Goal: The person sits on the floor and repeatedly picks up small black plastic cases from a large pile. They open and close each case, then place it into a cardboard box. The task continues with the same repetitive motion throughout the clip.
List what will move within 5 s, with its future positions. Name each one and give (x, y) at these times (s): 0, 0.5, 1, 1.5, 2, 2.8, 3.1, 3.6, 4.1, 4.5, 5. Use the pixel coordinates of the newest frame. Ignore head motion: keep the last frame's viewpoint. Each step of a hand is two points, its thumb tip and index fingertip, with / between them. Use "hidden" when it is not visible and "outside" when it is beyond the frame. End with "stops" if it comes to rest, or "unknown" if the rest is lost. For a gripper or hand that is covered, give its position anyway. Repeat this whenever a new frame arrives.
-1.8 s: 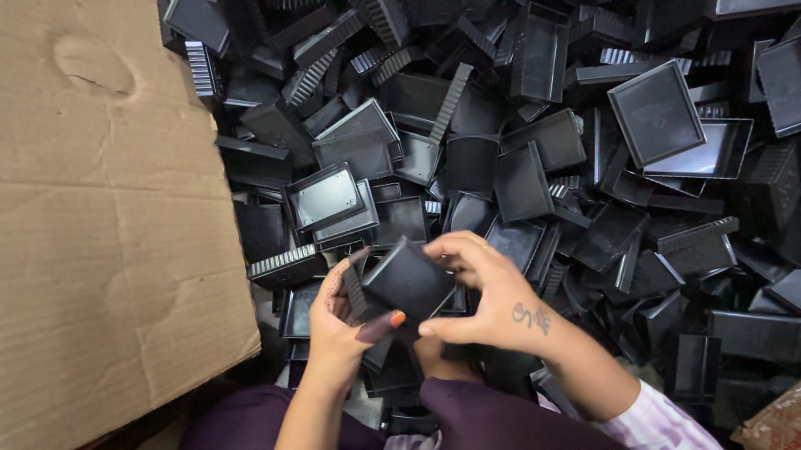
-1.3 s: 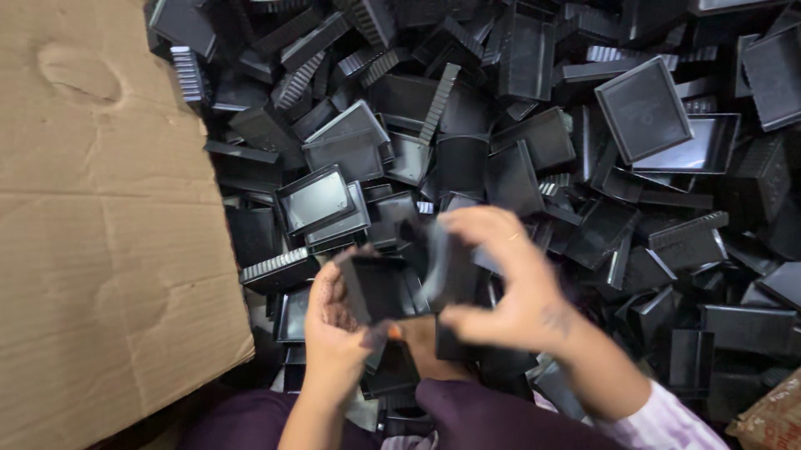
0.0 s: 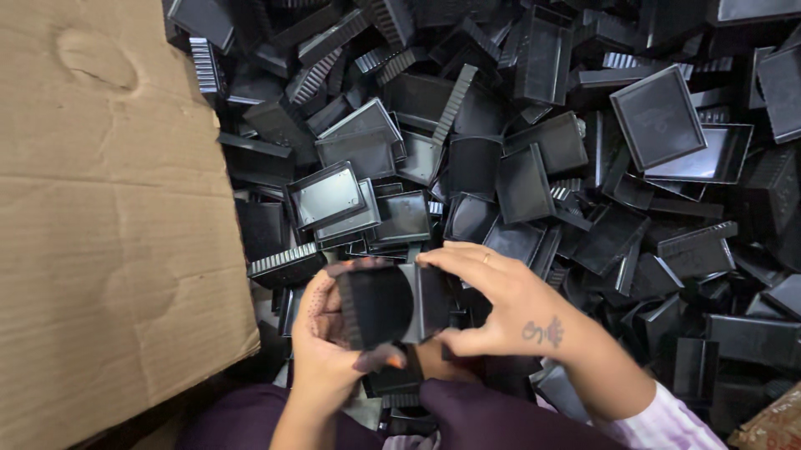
black ribbed plastic case base: (373, 306) (377, 311) (401, 322) (394, 320) (398, 310) (398, 318) (411, 305) (366, 278) hidden hidden hidden
black plastic case lid: (432, 300) (420, 309) (433, 306) (439, 321) (480, 290) (432, 315) (438, 292) (372, 271) hidden hidden hidden
left hand: (404, 355)/(353, 264) (414, 359)/(370, 267) (431, 374)/(397, 282) (430, 364)/(387, 277) (425, 348)/(374, 270) (432, 371)/(395, 275) (428, 337)/(404, 267) (312, 332)/(294, 302) (304, 379)/(284, 358) (283, 328)/(264, 311) (334, 349)/(298, 305)
right hand: (447, 343)/(429, 259) (432, 354)/(417, 266) (434, 363)/(420, 272) (454, 359)/(435, 276) (463, 342)/(461, 261) (447, 357)/(431, 277) (458, 322)/(445, 254) (432, 313)/(427, 263) (418, 398)/(355, 384) (388, 357)/(382, 347) (479, 190)/(480, 161)

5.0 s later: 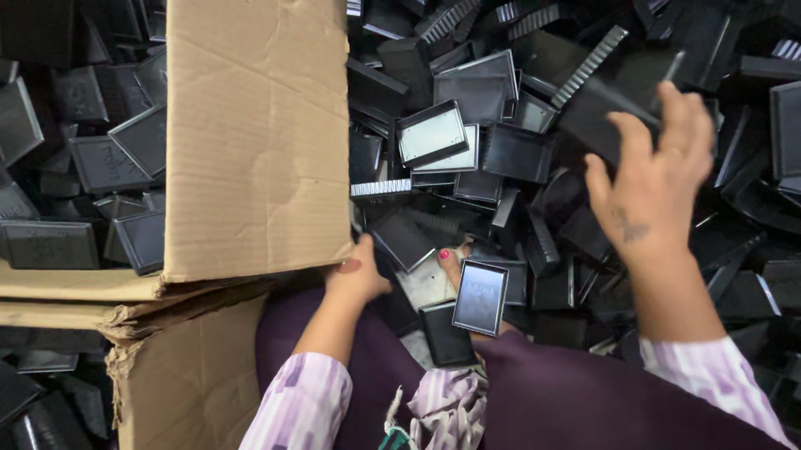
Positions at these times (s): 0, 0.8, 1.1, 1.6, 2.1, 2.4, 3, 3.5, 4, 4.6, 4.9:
black ribbed plastic case base: (394, 306) (473, 265) (444, 279) (456, 247) (492, 330) (514, 306) (511, 291) hidden hidden hidden hidden
black plastic case lid: (611, 115) (524, 225) (476, 248) (485, 241) (512, 331) (532, 315) (528, 293) hidden hidden hidden hidden
black ribbed plastic case base: hidden hidden hidden hidden (415, 244) (415, 244) (415, 244) (415, 244) (415, 244) (423, 253) (501, 241)
black plastic case lid: hidden hidden hidden hidden hidden hidden hidden hidden hidden (591, 168) (550, 193)
left hand: (389, 289)/(366, 242) (457, 247)/(454, 211) (430, 243)/(469, 205) (469, 263)/(457, 185) (502, 319)/(519, 246) (533, 365)/(547, 285) (511, 327)/(513, 261) (315, 250)/(294, 214) (388, 266)/(349, 197) (428, 286)/(411, 221) (490, 288)/(458, 215)
right hand: (584, 166)/(598, 136) (547, 246)/(559, 216) (486, 287)/(496, 235) (496, 289)/(495, 219) (508, 297)/(491, 274) (551, 286)/(519, 278) (597, 218)/(526, 241) (458, 354)/(409, 320) (444, 331)/(425, 318) (581, 201)/(632, 148) (579, 206)/(578, 178)

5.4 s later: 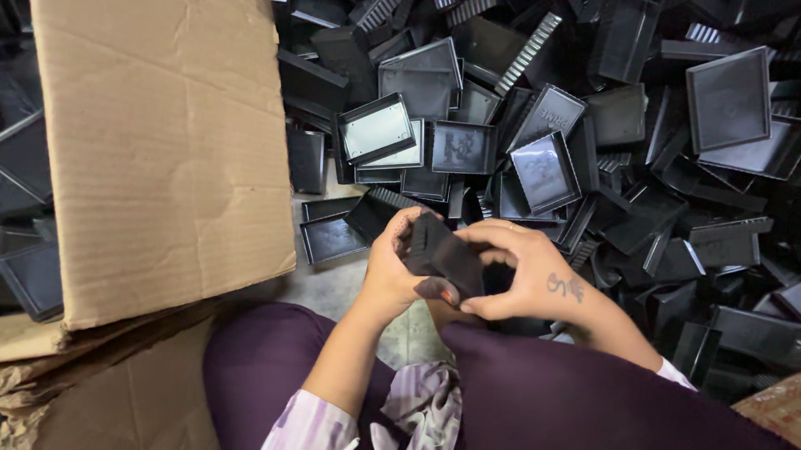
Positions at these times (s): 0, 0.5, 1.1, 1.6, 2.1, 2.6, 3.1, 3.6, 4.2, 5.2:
black ribbed plastic case base: (425, 247) (417, 239) (446, 237) (450, 241) (168, 227) hidden hidden hidden hidden hidden
black plastic case lid: (453, 256) (450, 243) (467, 248) (476, 244) (156, 220) hidden hidden hidden hidden hidden
black ribbed plastic case base: (379, 210) (379, 210) (379, 210) (379, 210) (379, 210) (370, 223) (445, 289) (408, 242) (431, 262) (462, 223)
black plastic case lid: (453, 262) (453, 262) (453, 262) (453, 262) (453, 262) (463, 265) (451, 236) (457, 262) (451, 236) (476, 229)
left hand: (460, 289)/(434, 215) (454, 284)/(439, 216) (451, 283)/(446, 223) (446, 270)/(442, 229) (203, 283)/(164, 248) (385, 242)/(337, 199) (453, 273)/(451, 241) (388, 211)/(407, 207) (429, 227)/(430, 198) (471, 261)/(443, 222)
right hand: (465, 308)/(452, 240) (460, 300)/(460, 227) (471, 271)/(479, 187) (474, 277)/(485, 245) (474, 249)/(478, 198) (501, 246)/(498, 229) (473, 244)/(469, 228) (463, 247)/(471, 228) (456, 262)/(457, 215) (474, 269)/(491, 206)

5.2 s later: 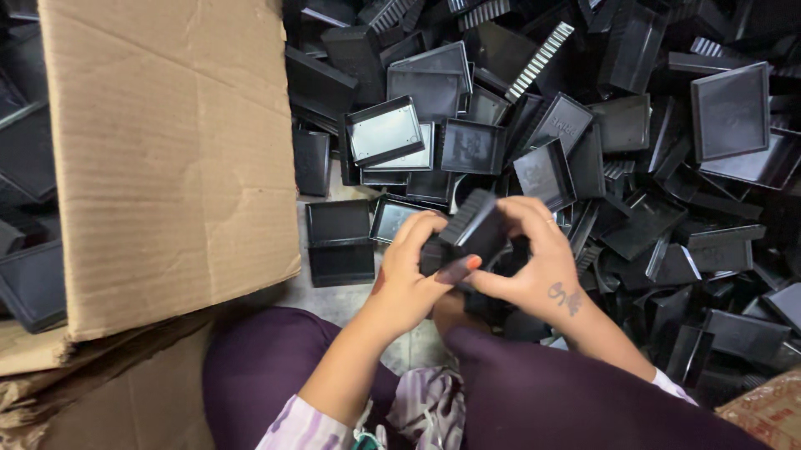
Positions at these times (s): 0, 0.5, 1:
right hand: (477, 273)/(496, 210) (553, 309)/(558, 261) (617, 311)/(611, 253)

